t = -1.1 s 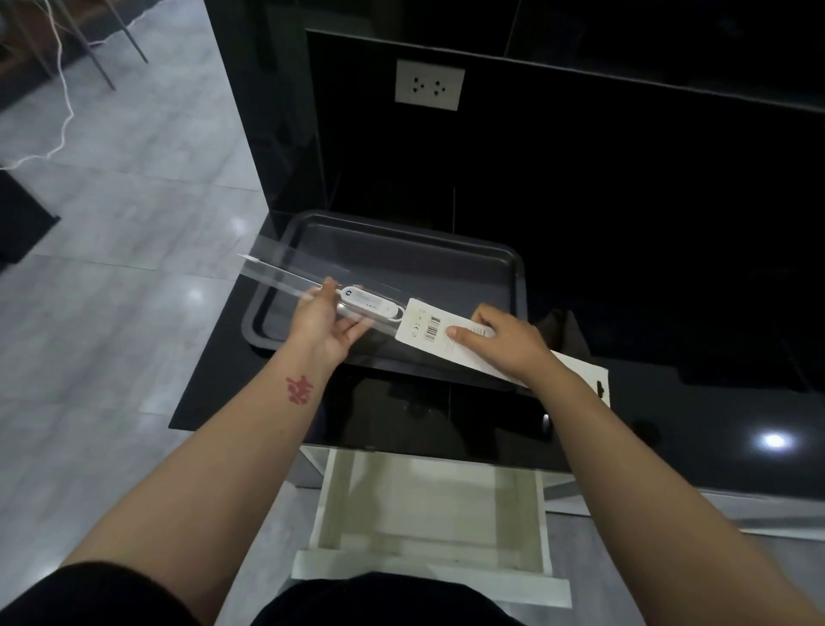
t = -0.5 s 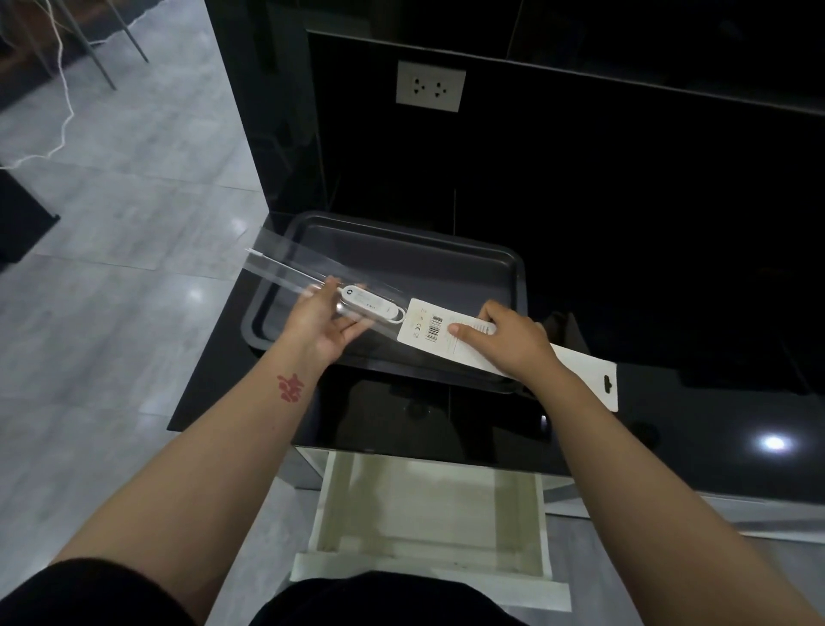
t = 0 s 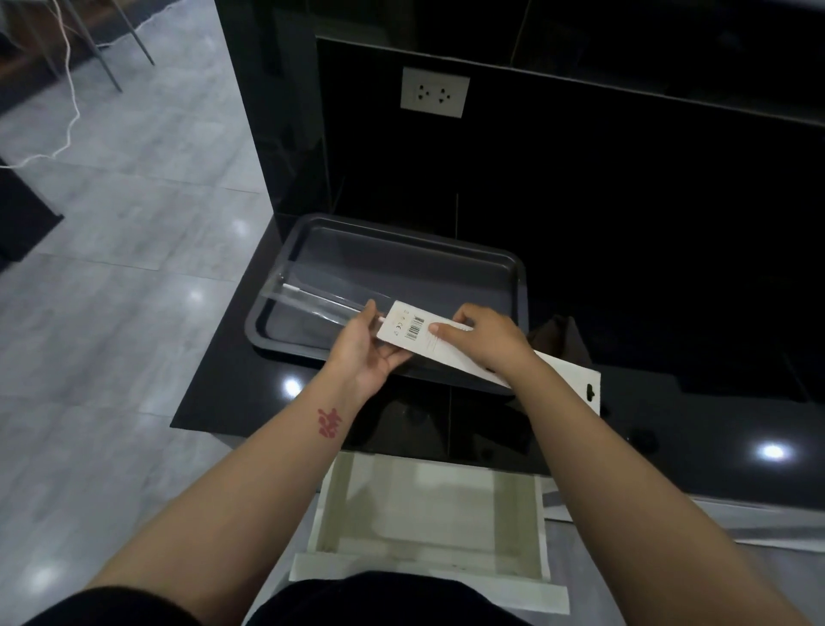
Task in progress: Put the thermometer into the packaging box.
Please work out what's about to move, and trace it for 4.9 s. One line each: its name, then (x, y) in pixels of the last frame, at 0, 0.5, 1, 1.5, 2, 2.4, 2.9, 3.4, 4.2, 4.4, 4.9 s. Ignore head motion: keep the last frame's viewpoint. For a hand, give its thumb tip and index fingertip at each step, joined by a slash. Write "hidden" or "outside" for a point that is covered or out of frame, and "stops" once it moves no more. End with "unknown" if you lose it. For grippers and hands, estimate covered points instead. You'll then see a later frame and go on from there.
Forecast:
digital probe thermometer in clear plastic shell: (361, 314) (394, 321) (392, 328) (398, 329) hidden hidden hidden hidden (430, 340) (439, 350) (454, 384)
white thermometer packaging: (487, 355) (500, 364) (497, 366) (496, 378) (467, 362) (449, 354) (428, 342) (420, 337) (404, 335) (412, 344) (432, 381)
left hand: (381, 305)/(396, 320) (340, 277)/(365, 295) (331, 298)/(365, 306) (338, 291)/(370, 297) (337, 302)/(364, 308) (388, 318)/(372, 312) (352, 303)/(361, 299) (381, 312)/(383, 308) (387, 300)/(387, 290) (397, 313)/(398, 306) (372, 373)/(336, 339)
right hand: (431, 323)/(452, 329) (459, 339)/(475, 346) (452, 340)/(469, 344) (449, 349)/(466, 349) (445, 342)/(463, 346) (432, 333)/(473, 346) (449, 352)/(461, 350) (436, 346)/(448, 347) (439, 381)/(447, 326) (453, 391)/(455, 337) (476, 422)/(479, 369)

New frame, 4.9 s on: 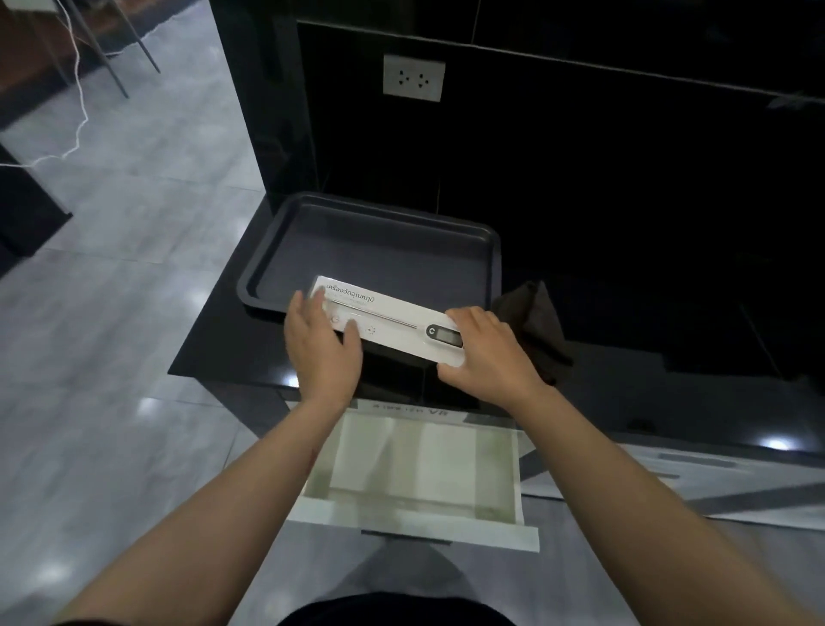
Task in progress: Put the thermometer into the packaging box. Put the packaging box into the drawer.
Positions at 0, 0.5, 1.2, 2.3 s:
digital probe thermometer in clear plastic shell: (423, 329) (416, 442) (428, 457) (411, 468)
white thermometer packaging: (402, 327) (389, 435) (409, 455) (401, 467)
left hand: (348, 319)/(315, 289) (390, 454)/(381, 412) (409, 466)/(400, 438) (400, 470)/(384, 447)
right hand: (442, 362)/(447, 317) (433, 487)/(438, 419) (437, 491)/(444, 441) (419, 478)/(434, 440)

